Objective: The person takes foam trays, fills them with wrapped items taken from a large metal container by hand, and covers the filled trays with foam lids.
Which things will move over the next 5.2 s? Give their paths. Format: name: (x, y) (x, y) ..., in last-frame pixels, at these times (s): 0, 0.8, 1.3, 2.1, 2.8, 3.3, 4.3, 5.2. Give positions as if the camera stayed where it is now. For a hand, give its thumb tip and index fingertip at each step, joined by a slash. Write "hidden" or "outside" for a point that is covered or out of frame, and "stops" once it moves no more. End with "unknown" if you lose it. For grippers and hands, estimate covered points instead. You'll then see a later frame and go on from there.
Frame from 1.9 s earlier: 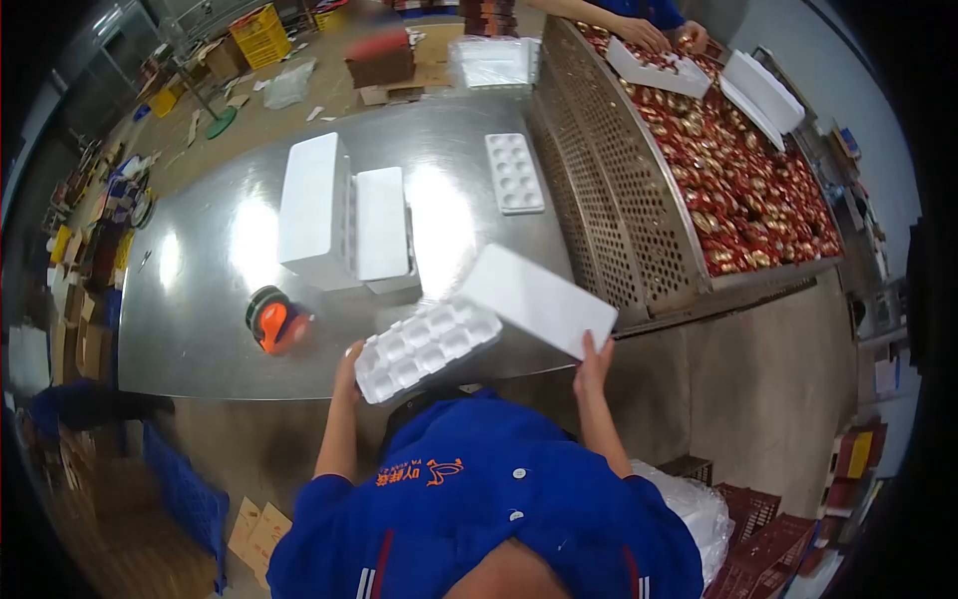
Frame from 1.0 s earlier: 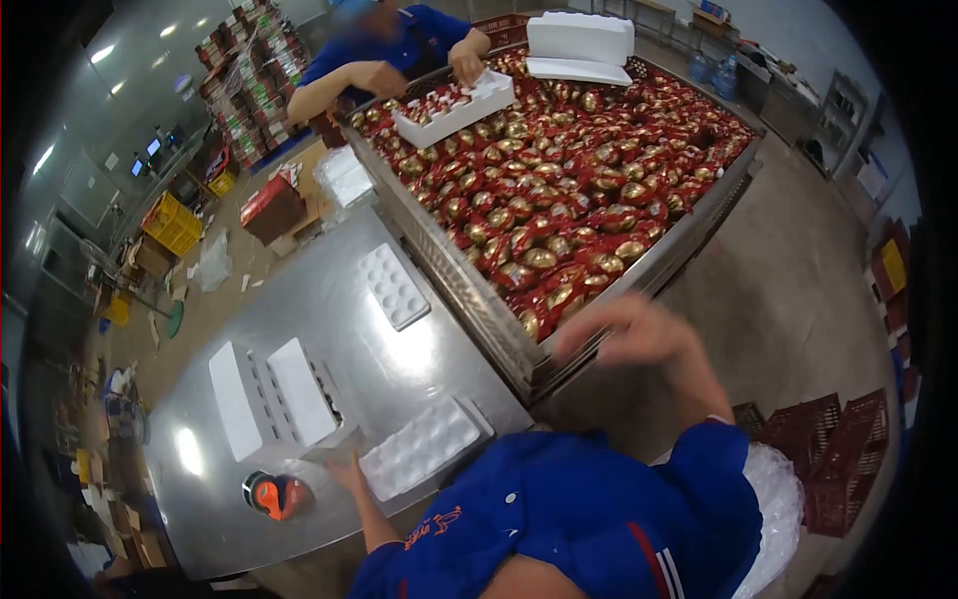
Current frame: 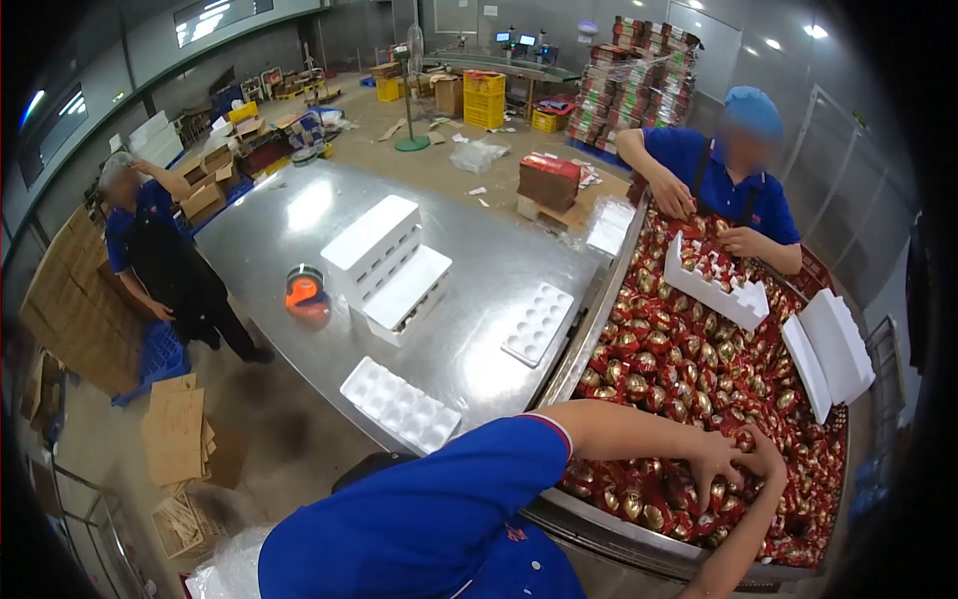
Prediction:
bunch of red and gold wrapped eggs: hidden hidden hidden hidden hidden hidden (735, 438) (759, 408)
right hand: (732, 459)/(741, 426) (734, 461)/(744, 428) (733, 460)/(743, 429) (734, 460)/(743, 429) (736, 460)/(747, 431) (734, 463)/(745, 433) (731, 461)/(743, 431) (754, 418)/(775, 399)

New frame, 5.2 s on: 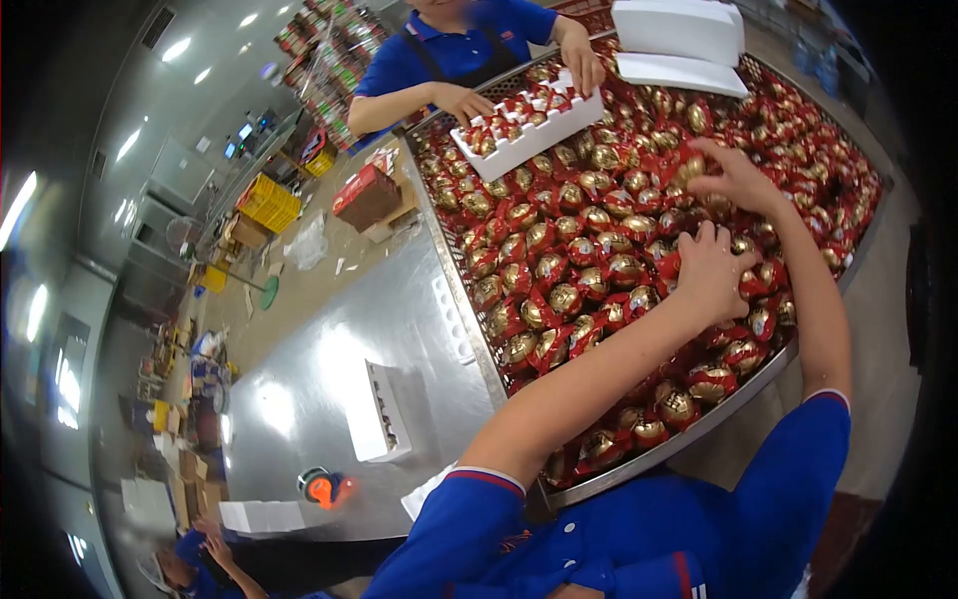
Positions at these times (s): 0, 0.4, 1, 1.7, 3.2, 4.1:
bunch of red and gold wrapped eggs: (704, 280) (707, 277) (727, 272) (717, 263) (428, 491) (438, 485)
bunch of red and gold wrapped eggs: (687, 171) (690, 183) (687, 193) (706, 149) (455, 476) (469, 464)
left hand: (733, 308)/(752, 260) (731, 305)/(751, 261) (730, 317)/(750, 261) (725, 318)/(745, 267) (443, 510)/(438, 485) (444, 506)/(443, 482)
right hand: (693, 186)/(691, 144) (701, 196)/(695, 165) (694, 214)/(681, 173) (713, 152)/(711, 125) (477, 500)/(448, 488) (481, 461)/(479, 453)

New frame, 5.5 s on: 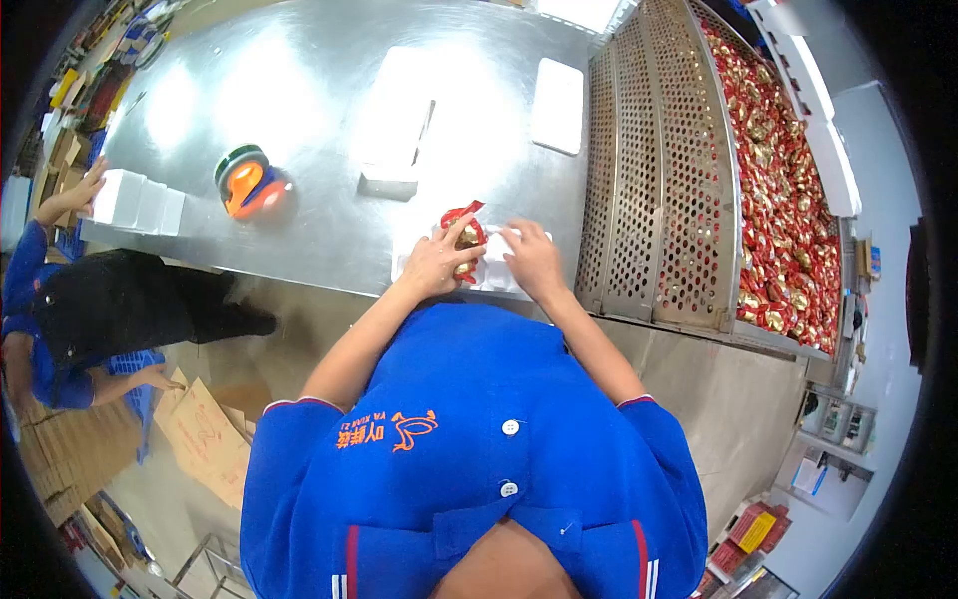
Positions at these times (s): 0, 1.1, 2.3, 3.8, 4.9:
bunch of red and gold wrapped eggs: (464, 237) (452, 257) (421, 254) (464, 267) hidden
bunch of red and gold wrapped eggs: hidden (521, 246) (501, 247) (521, 265) (521, 265)
left hand: (455, 276)/(482, 250) (456, 272)/(455, 240) (429, 264)/(427, 225) (458, 277)/(468, 254) (417, 236)/(387, 208)
right hand: (505, 251)/(503, 234) (516, 235)/(523, 214) (503, 249)/(513, 217) (477, 284)/(482, 271) (689, 335)/(678, 292)

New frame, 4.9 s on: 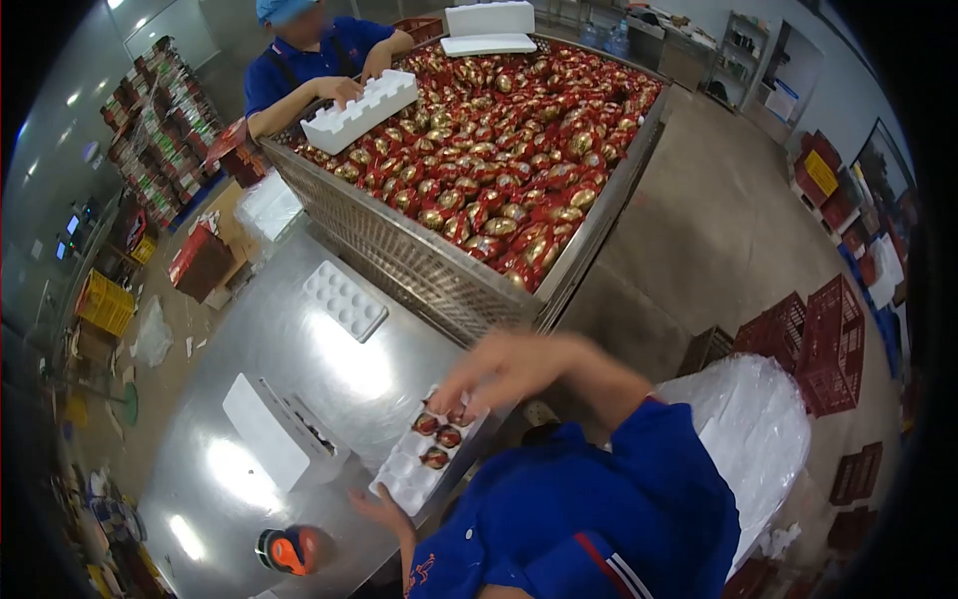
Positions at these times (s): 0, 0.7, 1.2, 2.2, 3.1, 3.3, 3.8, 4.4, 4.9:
bunch of red and gold wrapped eggs: hidden (561, 222) (560, 223) (484, 189) (382, 218) (331, 413) (407, 500) (402, 508) (400, 507)
bunch of red and gold wrapped eggs: hidden (570, 193) (567, 196) (512, 147) (601, 64) (619, 278) (408, 456) (401, 453) (411, 447)
left hand: (378, 486)/(350, 491) (579, 246)/(572, 210) (551, 256)/(574, 200) (490, 215)/(487, 174) (362, 184)/(343, 183) (303, 413)/(307, 398) (411, 488)/(394, 480) (395, 495)/(386, 489) (398, 497)/(385, 488)
right hand: (474, 414)/(441, 402) (560, 183)/(541, 170) (591, 202)/(562, 191) (517, 162)/(506, 156) (619, 78)/(596, 60) (620, 312)/(628, 258) (412, 452)/(402, 443) (400, 468)/(396, 449) (398, 472)/(398, 464)

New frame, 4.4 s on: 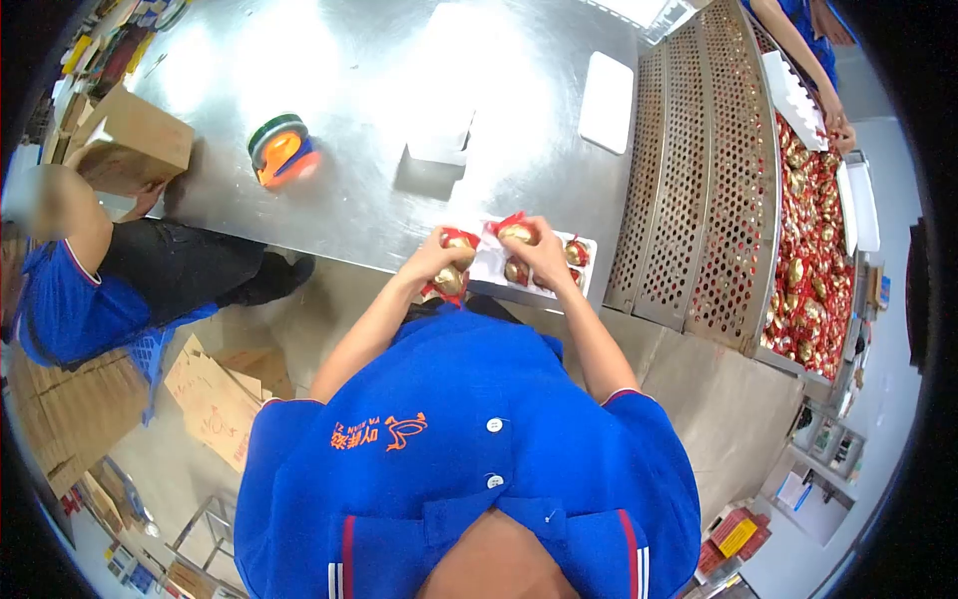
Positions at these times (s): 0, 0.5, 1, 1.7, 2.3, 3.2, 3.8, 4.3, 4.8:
bunch of red and gold wrapped eggs: (452, 262) (452, 259) (449, 250) (405, 245) (424, 263) hidden hidden hidden hidden
single red and gold wrapped egg: hidden hidden hidden hidden hidden hidden hidden (819, 332) (762, 429)
left hand: (471, 250)/(458, 231) (466, 253)/(461, 231) (465, 240)/(460, 223) (380, 219)/(398, 224) (402, 208)/(435, 223) (472, 267)/(479, 246) (614, 247)/(636, 219) (786, 275)/(800, 249) (772, 274)/(799, 253)
right hand: (505, 243)/(519, 226) (486, 236)/(494, 232) (468, 242)/(468, 219) (457, 241)/(467, 223) (458, 242)/(457, 230) (484, 279)/(488, 272) (814, 333)/(830, 310) (827, 338)/(825, 327) (768, 470)/(788, 421)

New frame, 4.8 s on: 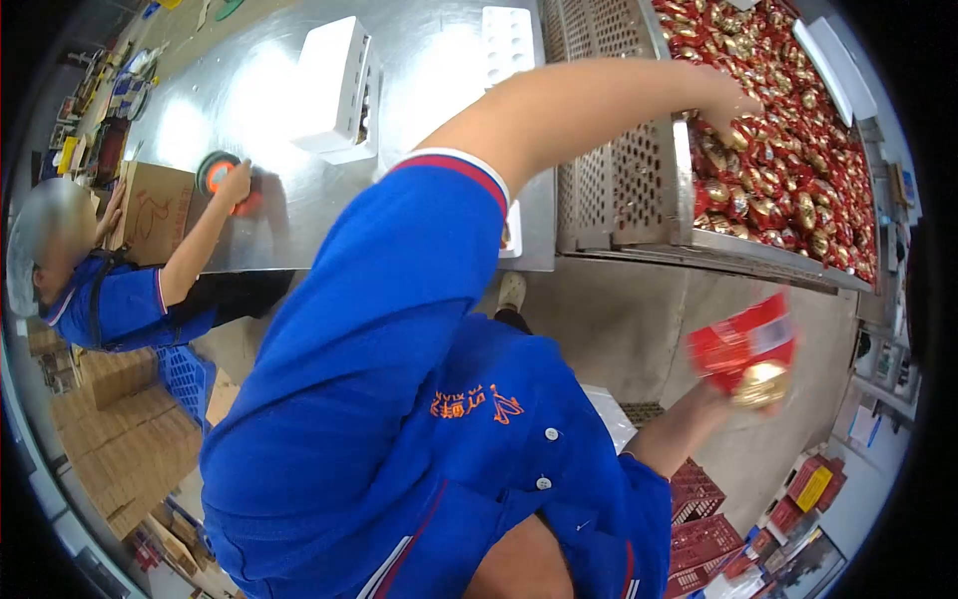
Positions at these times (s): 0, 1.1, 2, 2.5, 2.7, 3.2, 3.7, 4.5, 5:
white foam tray with pockets: (510, 229) (452, 234) (401, 250) (430, 176) (425, 189) (308, 102) (323, 78) (293, 81) (259, 73)
white foam lid: hidden hidden (399, 238) (428, 206) (426, 195) (312, 101) (325, 73) (281, 80) (245, 54)
single red and gold wrapped egg: (747, 356) (371, 247) hidden hidden hidden hidden hidden hidden hidden
left hand: (728, 147)/(758, 111) (370, 220)/(382, 216) (306, 242)/(335, 230) (347, 240)/(323, 155) (350, 215)/(353, 173) (244, 79)/(269, 73) (288, 61)/(305, 65) (248, 95)/(265, 100) (244, 82)/(226, 59)
right hand: (771, 423)/(791, 337) (390, 233)/(394, 226) (422, 176)/(458, 156) (418, 163)/(412, 169) (414, 167)/(401, 171) (294, 121)/(334, 78) (302, 61)/(343, 61) (324, 86)/(335, 86) (354, 209)/(375, 195)

